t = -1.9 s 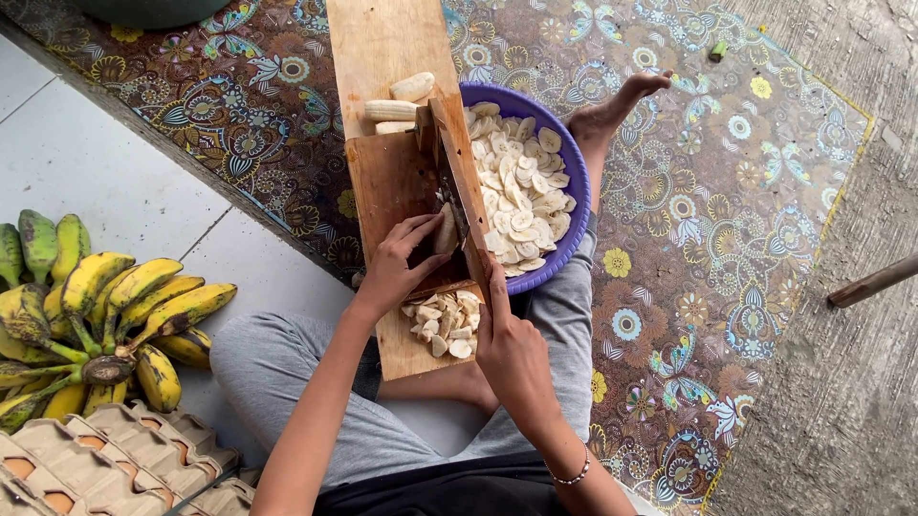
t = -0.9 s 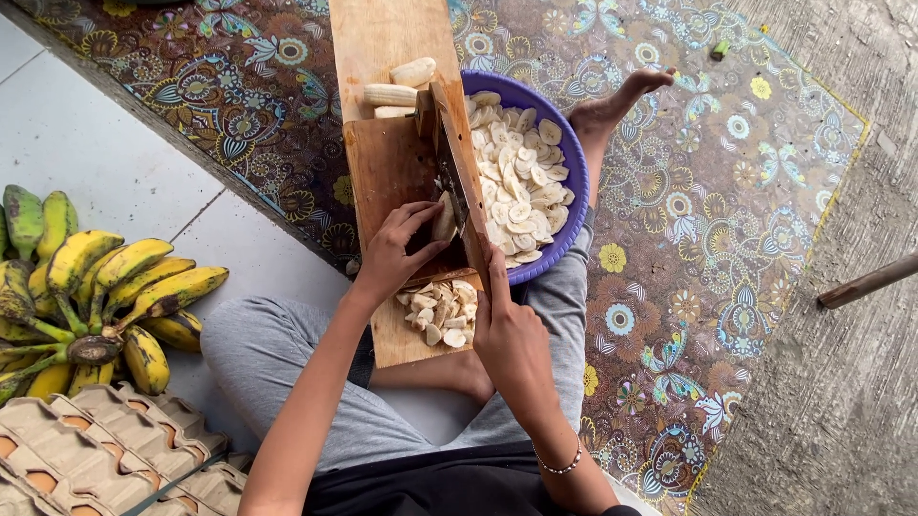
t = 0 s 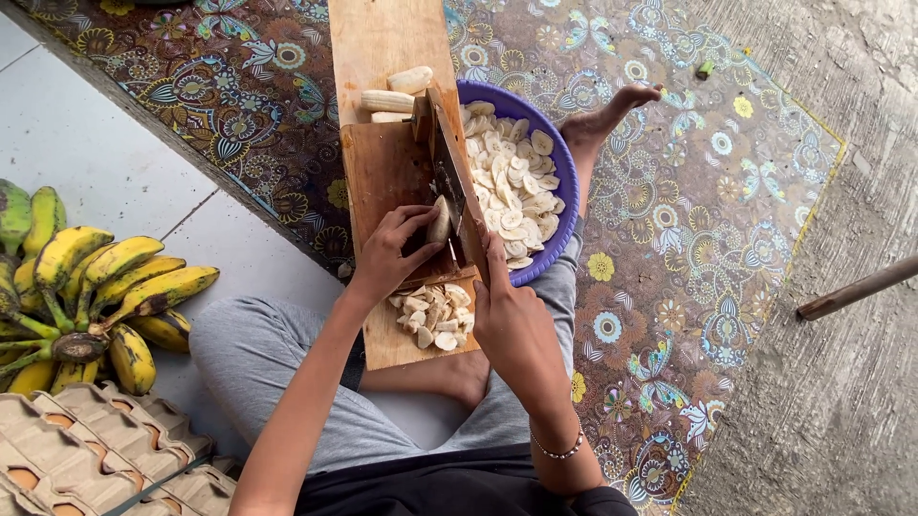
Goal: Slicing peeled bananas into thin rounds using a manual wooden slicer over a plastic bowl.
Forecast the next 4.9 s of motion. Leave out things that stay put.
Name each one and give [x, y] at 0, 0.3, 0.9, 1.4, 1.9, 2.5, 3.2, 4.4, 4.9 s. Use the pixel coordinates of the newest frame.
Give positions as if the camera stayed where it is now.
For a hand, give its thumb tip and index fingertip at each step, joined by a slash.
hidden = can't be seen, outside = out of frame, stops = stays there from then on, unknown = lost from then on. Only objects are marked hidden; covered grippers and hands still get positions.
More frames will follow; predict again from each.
right hand: [477, 286]/[489, 236] [473, 298]/[485, 253] [472, 302]/[485, 256] [478, 284]/[489, 235] [471, 300]/[484, 255] [472, 304]/[485, 258] [470, 300]/[484, 253] [470, 299]/[484, 253] [464, 308]/[479, 261]

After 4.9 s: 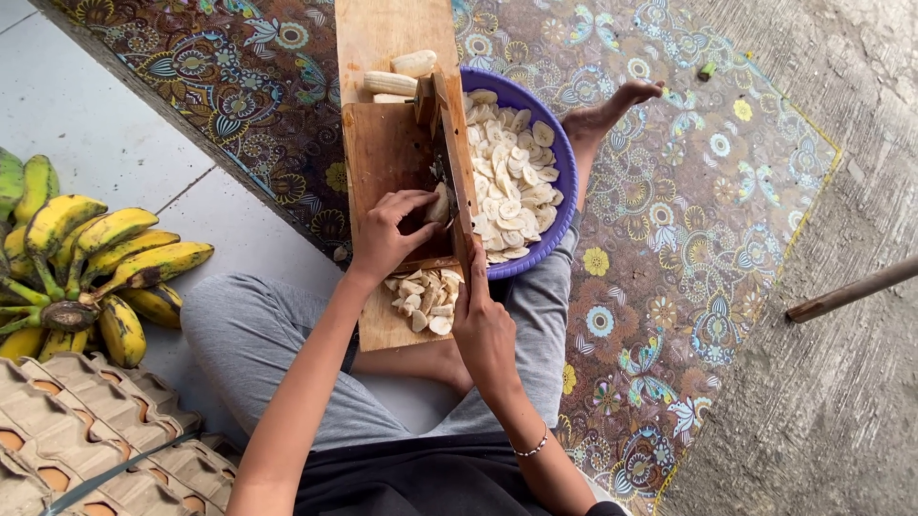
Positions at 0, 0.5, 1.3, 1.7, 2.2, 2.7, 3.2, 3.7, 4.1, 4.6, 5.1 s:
right hand: [460, 290]/[477, 244] [474, 269]/[489, 221] [457, 289]/[473, 238] [473, 274]/[490, 224] [464, 284]/[482, 240] [462, 291]/[479, 243] [475, 271]/[491, 227] [462, 288]/[477, 240] [475, 269]/[491, 224] [469, 277]/[482, 231] [460, 289]/[478, 244]

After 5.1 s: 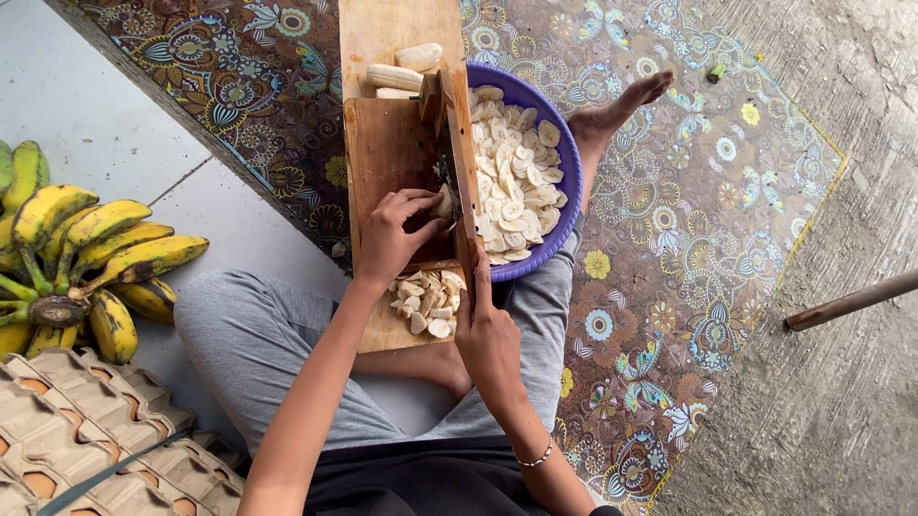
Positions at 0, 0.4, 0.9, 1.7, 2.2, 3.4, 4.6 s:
right hand: [461, 296]/[480, 250] [478, 276]/[495, 231] [467, 294]/[486, 248] [477, 280]/[495, 231] [462, 299]/[480, 253] stops

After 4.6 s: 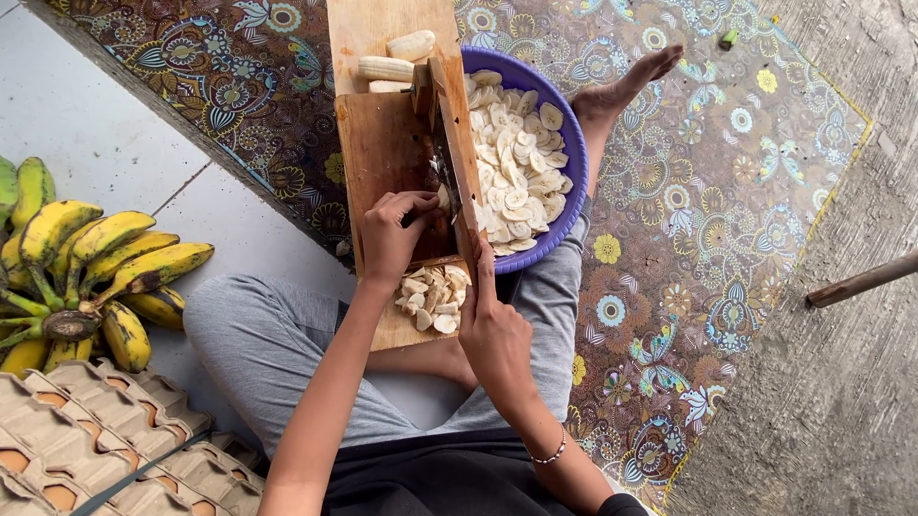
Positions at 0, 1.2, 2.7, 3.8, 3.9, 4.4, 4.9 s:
left hand: [442, 208]/[440, 205] [437, 204]/[442, 207] [439, 208]/[441, 208] [429, 212]/[444, 196] [426, 209]/[443, 194] [425, 218]/[445, 197] [423, 217]/[445, 195]

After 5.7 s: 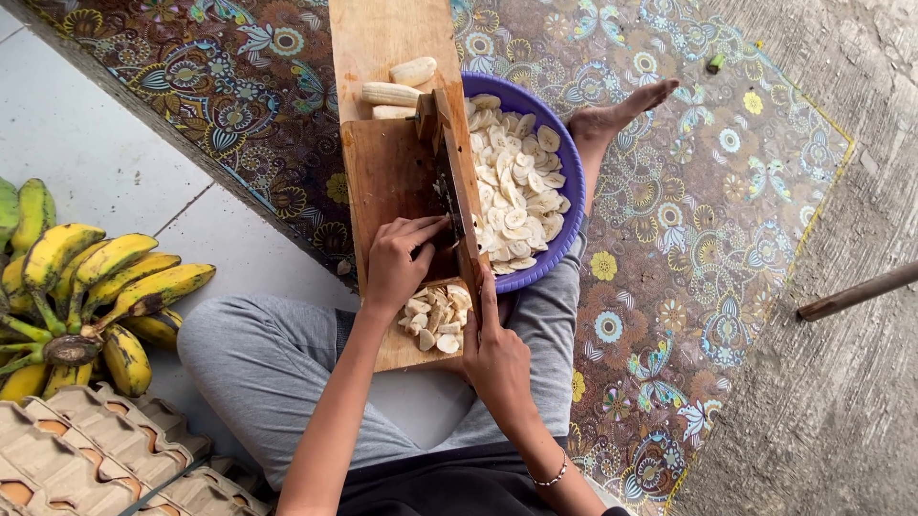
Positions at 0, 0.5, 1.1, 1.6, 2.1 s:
wooden slicer lever with blade: [459, 188] [464, 184] [469, 191] [472, 192] [478, 201]
left hand: [429, 241]/[450, 221] [429, 242]/[450, 224] [448, 240]/[452, 226] [452, 257]/[454, 233] [428, 315]/[419, 296]

